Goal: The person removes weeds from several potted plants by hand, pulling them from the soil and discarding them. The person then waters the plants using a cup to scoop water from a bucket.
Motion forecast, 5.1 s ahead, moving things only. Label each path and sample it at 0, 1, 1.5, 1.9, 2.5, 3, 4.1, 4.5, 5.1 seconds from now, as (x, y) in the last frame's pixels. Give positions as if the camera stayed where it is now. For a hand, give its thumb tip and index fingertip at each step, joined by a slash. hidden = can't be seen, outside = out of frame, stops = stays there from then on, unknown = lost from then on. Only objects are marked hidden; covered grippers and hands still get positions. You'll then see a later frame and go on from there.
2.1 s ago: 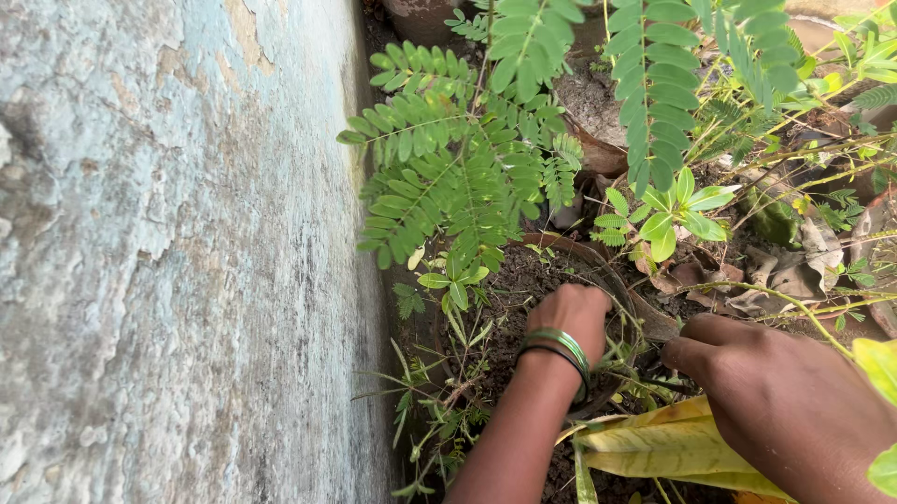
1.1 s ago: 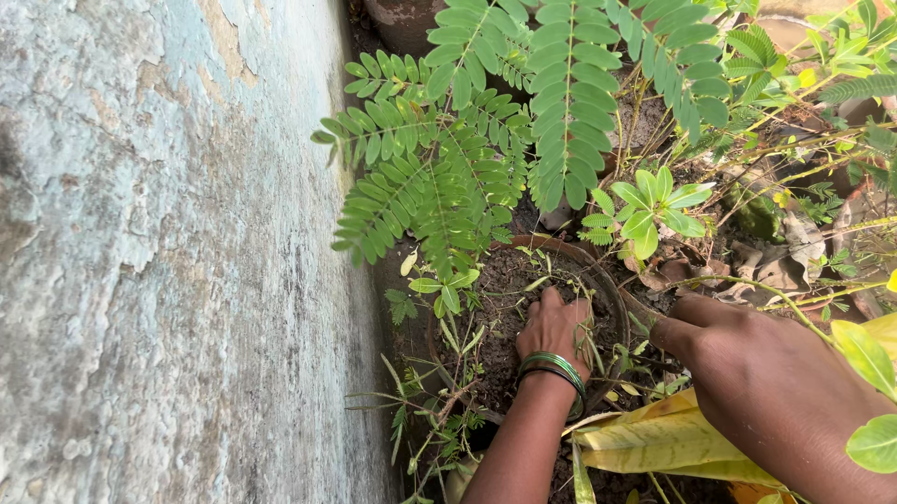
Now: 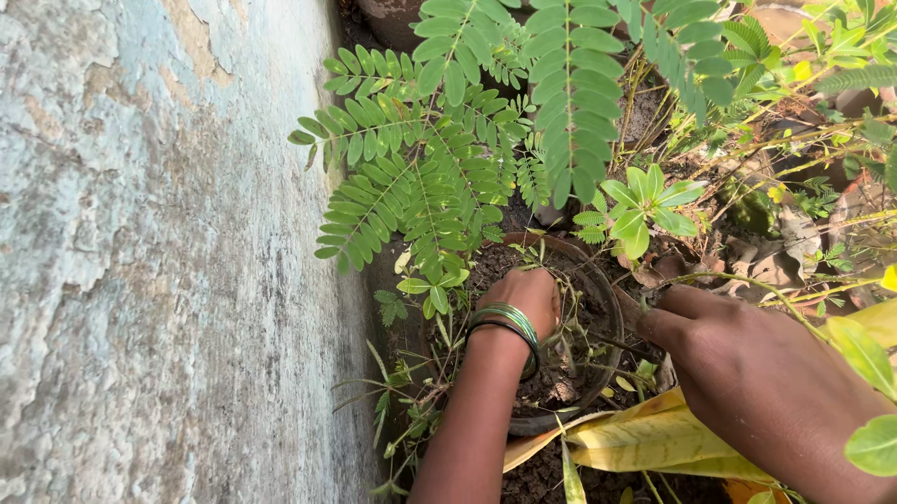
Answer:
small rusty metal trowel: (631, 311) (701, 367) outside outside (648, 320) hidden hidden hidden hidden
thin branching weed stem with narrow leaves: hidden hidden hidden hidden (573, 344) (556, 340) (564, 339) (553, 312) (549, 339)
left hand: (547, 313)/(555, 314) (562, 368)/(575, 325) (585, 412)/(566, 340) (566, 405)/(545, 337) (475, 350)/(448, 313) (477, 337)/(451, 309) (472, 291)/(464, 280) (480, 296)/(479, 306) (491, 317)/(455, 328)
right hand: (697, 363)/(635, 313) (831, 431)/(750, 390) outside outside/(855, 245) (630, 327)/(598, 325) (581, 325)/(557, 310) (578, 318)/(572, 301) (580, 292)/(574, 282) (563, 311)/(566, 303)

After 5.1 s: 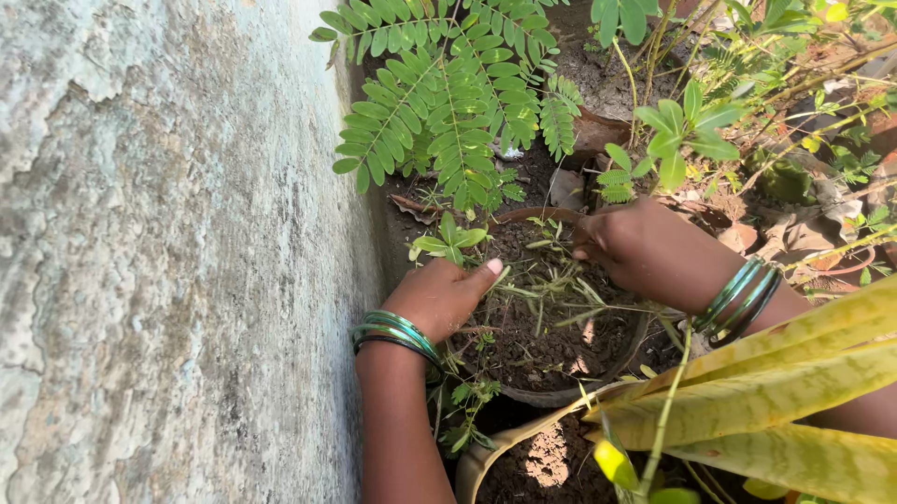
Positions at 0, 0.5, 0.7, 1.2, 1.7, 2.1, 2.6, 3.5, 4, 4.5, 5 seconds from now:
thin branching weed stem with narrow leaves: (563, 287) (571, 291) (568, 288) (579, 311) (583, 310) (588, 317) (585, 322) (563, 306) (550, 309) stops
left hand: (502, 263)/(465, 285) (491, 241)/(461, 270) (485, 238)/(467, 254) (490, 241)/(471, 257) (498, 245)/(473, 262) (498, 246)/(478, 266) (500, 247)/(476, 264) (499, 254)/(476, 278) stops
right hand: (577, 254)/(581, 250) (583, 269)/(592, 266) (596, 270)/(604, 257) (594, 297)/(603, 284) (606, 295)/(614, 282) (618, 302)/(624, 290) (627, 306)/(644, 296) (591, 298)/(607, 288) (563, 279)/(565, 276) (559, 281)/(558, 277) (574, 280)/(554, 276)

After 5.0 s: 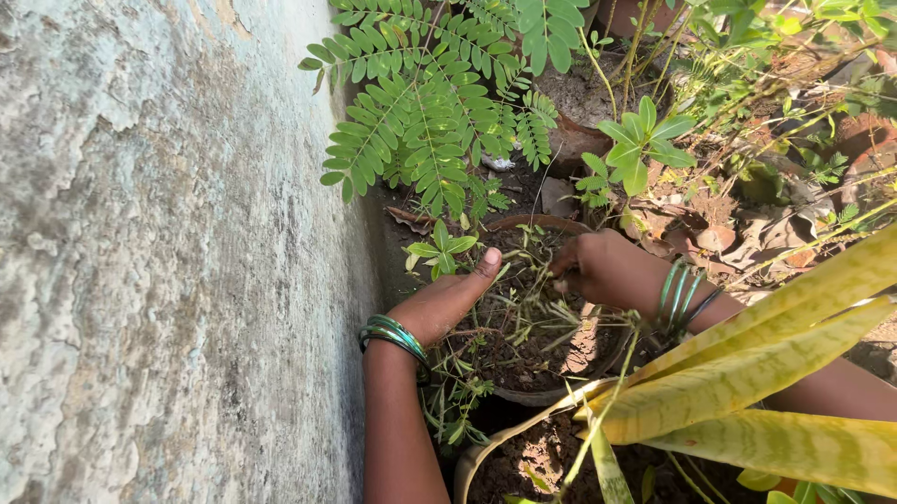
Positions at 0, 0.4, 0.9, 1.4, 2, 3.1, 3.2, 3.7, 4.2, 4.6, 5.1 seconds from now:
small rusty metal trowel: hidden hidden hidden hidden hidden hidden hidden hidden (668, 300) (648, 295) (671, 298)
thin branching weed stem with narrow leaves: (541, 308) (560, 305) (563, 306) (561, 307) (566, 330) (567, 321) (578, 305) (582, 320) (588, 309) stops
left hand: (493, 257)/(474, 279) (494, 258)/(475, 276) (495, 257)/(476, 276) (495, 256)/(477, 277) (492, 256)/(479, 276) (491, 256)/(483, 274) (492, 256)/(484, 273) (493, 263)/(472, 283) (488, 260)/(453, 279) (479, 262)/(446, 276) (476, 257)/(447, 287)
right hand: (566, 281)/(548, 277) (597, 280)/(579, 274) (603, 302)/(591, 293) (601, 292)/(576, 288) (584, 318)/(575, 306) (601, 322)/(589, 317) (607, 309)/(601, 303) (627, 298)/(615, 293) (647, 291)/(638, 288) (638, 306)/(625, 300) (642, 277)/(631, 271)

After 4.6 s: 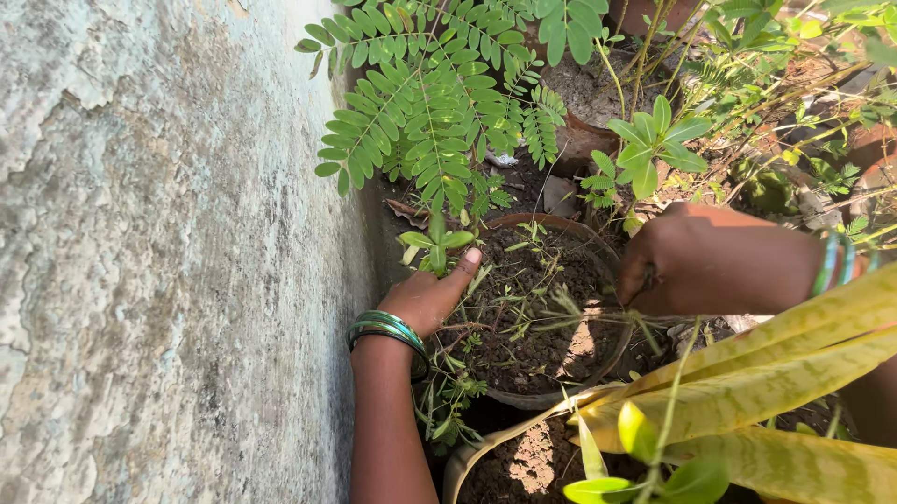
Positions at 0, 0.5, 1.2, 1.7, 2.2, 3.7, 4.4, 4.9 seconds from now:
small rusty metal trowel: (648, 294) (671, 298) hidden hidden hidden hidden (663, 296) (664, 303)
thin branching weed stem with narrow leaves: (586, 311) (589, 308) (582, 310) (578, 318) (573, 321) (583, 330) (592, 319) (594, 328)
left hand: (476, 255)/(442, 269) (473, 250)/(442, 280) (478, 253)/(448, 290) (477, 253)/(455, 287) (478, 252)/(443, 297) (477, 252)/(446, 293) (474, 250)/(443, 305) (474, 255)/(437, 320)
right hand: (637, 305)/(623, 298) (642, 276)/(631, 270) (625, 290)/(613, 286) (596, 310)/(595, 299) (600, 315)/(583, 302) (626, 318)/(618, 315) (678, 295)/(666, 280) (646, 299)/(642, 288)

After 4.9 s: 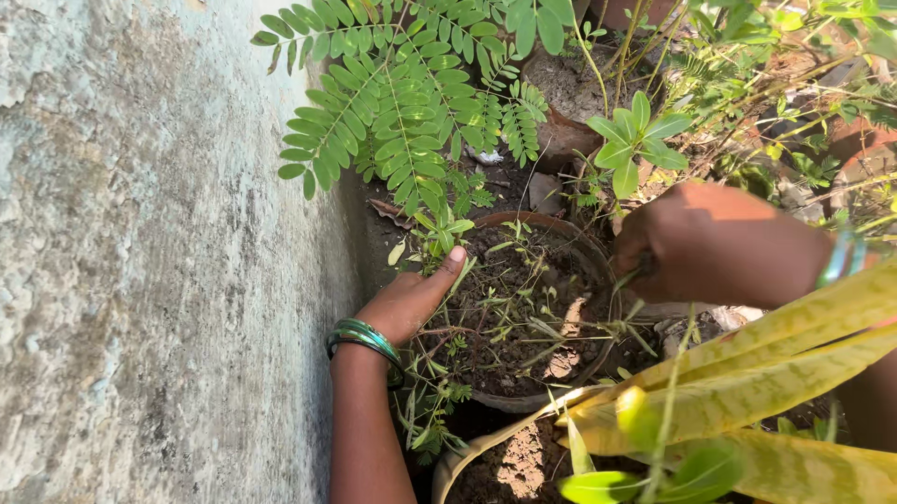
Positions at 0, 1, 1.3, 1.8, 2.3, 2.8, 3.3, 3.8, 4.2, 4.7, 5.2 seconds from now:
small rusty metal trowel: (653, 301) (636, 292) (632, 289) (656, 282) (658, 293) (645, 289) (647, 288) (652, 290) (654, 319) stops
thin branching weed stem with narrow leaves: (583, 328) (578, 314) (578, 314) (577, 320) (576, 307) (575, 313) (568, 312) (562, 313) (571, 352) (575, 357) (578, 355)
left hand: (460, 254)/(425, 321) (462, 250)/(428, 295) (461, 250)/(425, 287) (461, 249)/(427, 294) (463, 248)/(430, 284) (460, 251)/(430, 286) (475, 261)/(419, 282) (506, 282)/(490, 282) (538, 282)/(547, 279) (503, 305)/(512, 305) (501, 304)/(509, 303)
right hand: (636, 298)/(631, 286) (627, 300)/(616, 289) (660, 309)/(662, 302) (638, 321)/(629, 308) (641, 305)/(636, 298) (641, 310)/(638, 306) (634, 314)/(629, 306) (598, 305)/(594, 284) (625, 358)/(610, 347) stops

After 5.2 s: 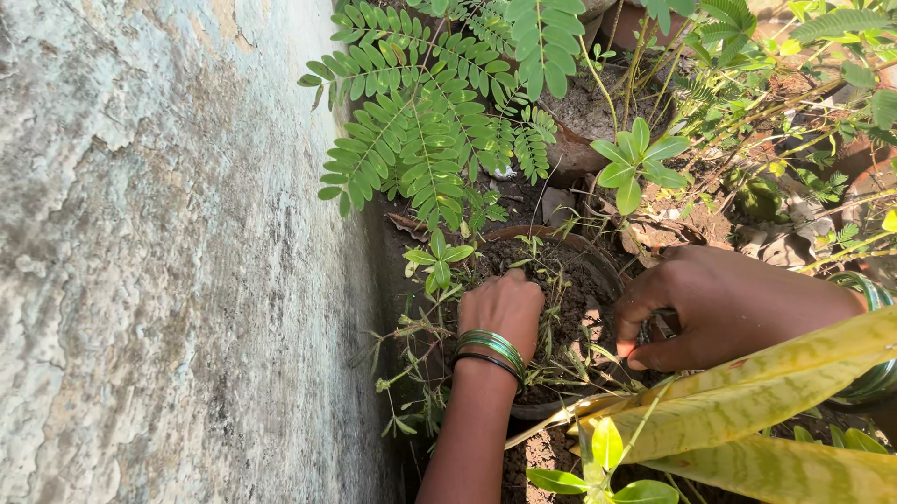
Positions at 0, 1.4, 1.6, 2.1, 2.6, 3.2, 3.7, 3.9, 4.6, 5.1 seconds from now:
small rusty metal trowel: (659, 329) (674, 325) (672, 327) (674, 321) (707, 298) (619, 283) hidden hidden hidden hidden
thin branching weed stem with narrow leaves: (589, 358) (587, 351) (588, 349) (592, 354) (602, 329) (548, 318) (531, 314) (523, 318) (525, 334) (534, 320)
left hand: (514, 311)/(523, 310) (518, 328)/(531, 315) (519, 322)/(531, 327) (496, 279)/(492, 288) (411, 255)/(371, 204) (425, 315)/(428, 307) (432, 313)/(425, 306) (431, 316)/(426, 306) (418, 305)/(422, 309) (420, 310)/(423, 309)
right hand: (639, 362)/(617, 351) (649, 362)/(633, 344) (652, 364)/(634, 347) (650, 358)/(635, 344) (669, 338)/(654, 319) (589, 322)/(585, 300) (559, 311)/(566, 303) (549, 307)/(537, 295) (530, 336)/(526, 328) (550, 312)/(544, 301)

